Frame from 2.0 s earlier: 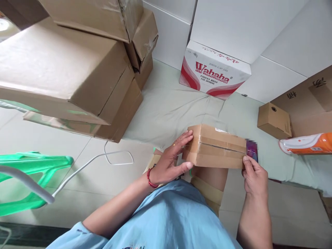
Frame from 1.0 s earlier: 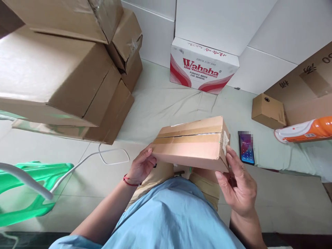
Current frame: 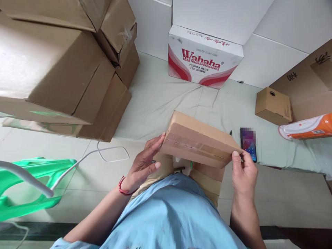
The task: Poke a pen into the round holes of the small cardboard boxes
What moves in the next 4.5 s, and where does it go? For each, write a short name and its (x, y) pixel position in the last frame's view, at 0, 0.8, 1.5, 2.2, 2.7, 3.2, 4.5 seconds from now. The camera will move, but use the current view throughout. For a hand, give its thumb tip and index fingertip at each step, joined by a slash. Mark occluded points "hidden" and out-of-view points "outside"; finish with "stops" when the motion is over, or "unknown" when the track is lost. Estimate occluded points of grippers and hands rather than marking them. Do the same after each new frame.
flat taped cardboard box: (200, 140) (189, 133) (192, 144) (202, 128) (209, 129) (202, 131) (206, 132)
clear pen with black tip: (231, 134) (231, 134) (231, 134) (250, 133) (277, 130) (194, 109) (201, 111)
left hand: (160, 163)/(164, 139) (156, 151)/(149, 126) (163, 158)/(158, 131) (181, 150)/(172, 116) (188, 143)/(181, 121) (190, 145)/(182, 124) (189, 144)/(182, 124)

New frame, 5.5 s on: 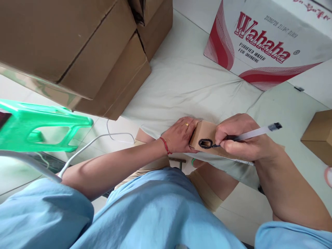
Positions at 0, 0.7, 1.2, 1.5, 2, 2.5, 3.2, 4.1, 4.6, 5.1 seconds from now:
flat taped cardboard box: (228, 147) (228, 146) (227, 146) (227, 146) (235, 143) (234, 141) (232, 140) (234, 133) (238, 132) (236, 132)
clear pen with black tip: (248, 136) (240, 138) (239, 136) (242, 133) outside (324, 161) (262, 178) stops
black smartphone: (292, 218) (292, 218) (292, 218) (292, 218) (292, 218) (292, 218) (283, 190) hidden hidden hidden
left hand: (202, 151)/(201, 125) (202, 150)/(201, 125) (202, 150)/(201, 125) (202, 150)/(201, 125) (202, 149)/(202, 123) (201, 147)/(201, 123) (201, 147)/(200, 122) (200, 145)/(198, 123) (197, 139)/(197, 123) (198, 140)/(197, 124)
right hand: (222, 143)/(227, 150) (216, 144)/(216, 150) (214, 139)/(214, 149) (215, 138)/(215, 145) outside (264, 153)/(266, 143) (258, 171)/(273, 178) (263, 200)/(291, 202) (190, 179)/(223, 170) (188, 176)/(221, 167)

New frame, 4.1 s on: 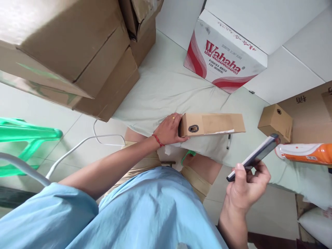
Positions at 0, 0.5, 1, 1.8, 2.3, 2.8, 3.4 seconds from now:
flat taped cardboard box: (213, 124) (215, 124) (213, 124) (216, 123) (218, 129) (203, 157) (264, 155)
black smartphone: (253, 158) (195, 146) (195, 146) (245, 155) (242, 154) stops
left hand: (188, 138)/(184, 119) (185, 134)/(184, 120) (186, 134)/(184, 120) (188, 138)/(184, 118) (184, 139)/(182, 119) (167, 154)/(175, 139) (178, 148)/(178, 141)
right hand: (235, 162)/(251, 161) (183, 158)/(207, 145) (182, 157)/(205, 145) (235, 157)/(251, 159) (228, 156)/(248, 142) (233, 192)/(223, 169) (274, 177)/(270, 174)

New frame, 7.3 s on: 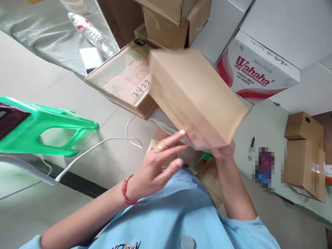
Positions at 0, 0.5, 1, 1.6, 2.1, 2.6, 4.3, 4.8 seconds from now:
plain cardboard box with a corner hole: (196, 97) (216, 134) (233, 137) (245, 143) (235, 138) (215, 138) (219, 157) (227, 152)
left hand: (170, 150)/(182, 139) (186, 149)/(192, 147) (194, 151)/(202, 141) (212, 179)/(228, 160) (196, 149)/(195, 129) (177, 133)/(183, 134) (190, 151)/(193, 139) (208, 168)/(219, 149)
right hand: (212, 124)/(205, 113) (239, 163)/(237, 157) (241, 164)/(237, 162) (253, 169)/(248, 168) (235, 175)/(256, 160) (232, 178)/(243, 165) unknown

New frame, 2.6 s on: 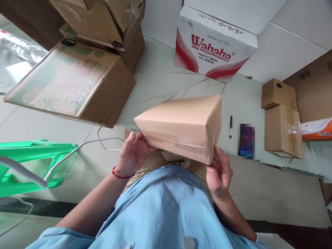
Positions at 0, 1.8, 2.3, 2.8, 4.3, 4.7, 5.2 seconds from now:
plain cardboard box with a corner hole: (182, 127) (194, 144) (193, 139) (200, 151) (200, 140) (201, 144) (202, 146)
clear pen with black tip: (231, 127) (231, 127) (231, 127) (231, 127) (241, 120) (239, 105) (229, 114)
left hand: (138, 133)/(151, 132) (156, 148)/(162, 135) (167, 161)/(172, 139) (180, 179)/(194, 169) (201, 175)/(200, 161) (199, 169)/(195, 167) (205, 191)/(195, 170)

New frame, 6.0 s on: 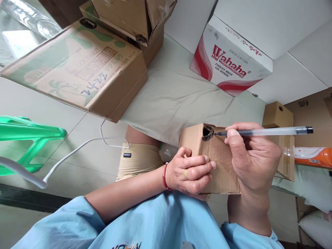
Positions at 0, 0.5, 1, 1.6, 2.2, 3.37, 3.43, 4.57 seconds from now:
plain cardboard box with a corner hole: (211, 159) (211, 159) (211, 159) (211, 160) (211, 160) (215, 157) (215, 157) (218, 161)
clear pen with black tip: (264, 132) (257, 137) (260, 136) (267, 138) (265, 144) (236, 138) (236, 138) hidden
left hand: (208, 185)/(205, 181) (207, 182)/(205, 181) (205, 177)/(206, 180) (206, 178)/(205, 181) (206, 179)/(203, 182) (208, 195)/(209, 177) stops
right hand: (231, 130)/(225, 134) (224, 131)/(221, 128) (228, 130)/(224, 130) (230, 132)/(227, 134) (226, 140)/(222, 143) (230, 140)/(229, 150) (226, 141)/(224, 148) unknown

